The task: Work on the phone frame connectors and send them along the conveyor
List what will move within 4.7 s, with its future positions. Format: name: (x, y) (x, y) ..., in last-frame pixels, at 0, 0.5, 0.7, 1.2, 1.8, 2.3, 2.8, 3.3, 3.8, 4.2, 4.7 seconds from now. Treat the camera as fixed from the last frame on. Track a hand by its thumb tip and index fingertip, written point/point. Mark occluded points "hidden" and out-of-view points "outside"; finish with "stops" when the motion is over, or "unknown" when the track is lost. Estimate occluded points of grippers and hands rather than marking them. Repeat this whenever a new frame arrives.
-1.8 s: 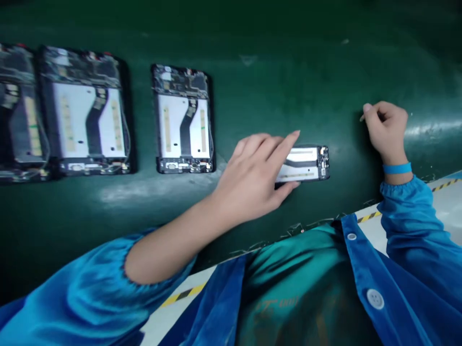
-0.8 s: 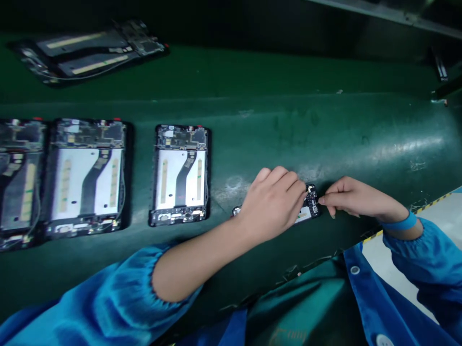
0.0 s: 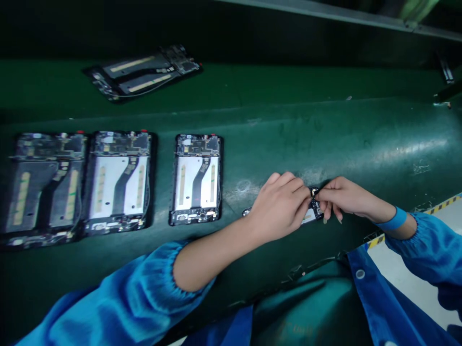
phone frame with white inner panel: (285, 211) (292, 220) (291, 220) (286, 215) (287, 212) (285, 211) (284, 212) stops
left hand: (309, 197)/(304, 202) (308, 195)/(304, 199) (307, 193)/(304, 196) (310, 188)/(306, 187) (310, 222)/(313, 193) (309, 222)/(313, 194) (309, 221)/(310, 197) (279, 201)/(278, 197) (263, 195)/(265, 202) (267, 196)/(266, 203) (269, 196)/(269, 201)
right hand: (314, 200)/(321, 213) (311, 194)/(320, 207) (310, 194)/(320, 207) (316, 192)/(324, 204) (331, 192)/(334, 204) (324, 188)/(326, 201) (314, 192)/(325, 207) (313, 193)/(320, 208) stops

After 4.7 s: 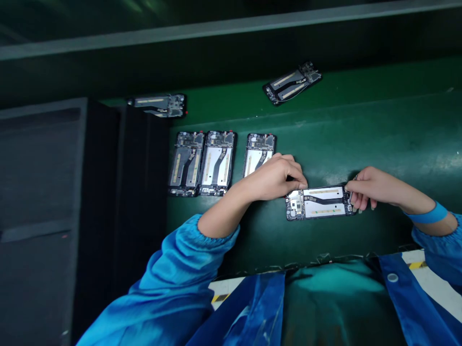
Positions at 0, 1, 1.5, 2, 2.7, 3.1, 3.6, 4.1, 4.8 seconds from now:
phone frame with white inner panel: (320, 202) (328, 206) (333, 207) (373, 219) (422, 69) stops
phone frame with grey inner panel: (292, 84) (292, 84) (292, 84) (292, 84) (325, 80) (320, 121) (330, 200) (318, 204) (316, 204)
left hand: (306, 186)/(306, 190) (337, 180)/(340, 186) (337, 183)/(333, 184) (344, 186)/(344, 174) (321, 99)/(301, 64) (327, 140)/(303, 101) (335, 189)/(334, 176) (336, 194)/(335, 192) (339, 196)/(332, 201)
right hand: (346, 190)/(352, 205) (346, 188)/(351, 202) (375, 170)/(360, 170) (354, 184)/(358, 197) (398, 91)/(405, 102) (378, 123)/(371, 126) (362, 172)/(368, 182) (336, 215)/(355, 219) (348, 203)/(351, 217)

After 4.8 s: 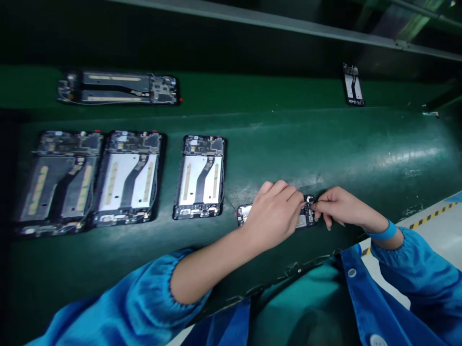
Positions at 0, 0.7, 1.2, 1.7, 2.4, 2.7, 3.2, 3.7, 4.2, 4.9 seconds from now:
phone frame with grey inner panel: (279, 213) (272, 213) (274, 215) (275, 214) (274, 216) (278, 214) (277, 210) (279, 211) (273, 214) (271, 220)
left hand: (303, 201)/(297, 206) (302, 203)/(297, 211) (299, 199)/(297, 206) (299, 196)/(299, 201) (301, 215)/(303, 201) (303, 230)/(307, 201) (302, 230)/(305, 200) (302, 228)/(302, 200) (288, 217)/(290, 200) (254, 203)/(260, 211)
right hand: (313, 207)/(317, 220) (310, 202)/(317, 216) (311, 200)/(316, 213) (309, 201)/(317, 214) (327, 204)/(317, 210) (314, 213)/(321, 220) (314, 192)/(318, 206) (307, 191)/(319, 205) (308, 198)/(316, 211) (305, 200)/(315, 211)

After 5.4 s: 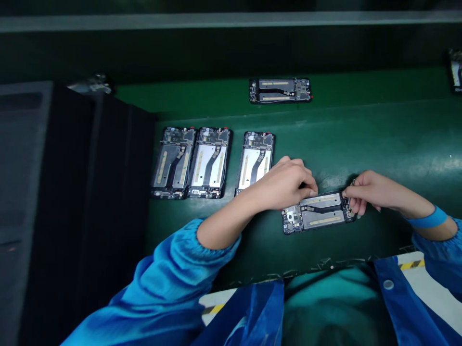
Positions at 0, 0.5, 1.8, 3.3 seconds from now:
phone frame with grey inner panel: (318, 211) (319, 212) (318, 212) (333, 202)
left hand: (309, 193)/(312, 199) (300, 196)/(300, 201) (313, 190)/(315, 199) (337, 187)/(334, 188)
right hand: (340, 196)/(350, 209) (342, 196)/(350, 210) (343, 195)/(350, 208) (352, 187)/(345, 186)

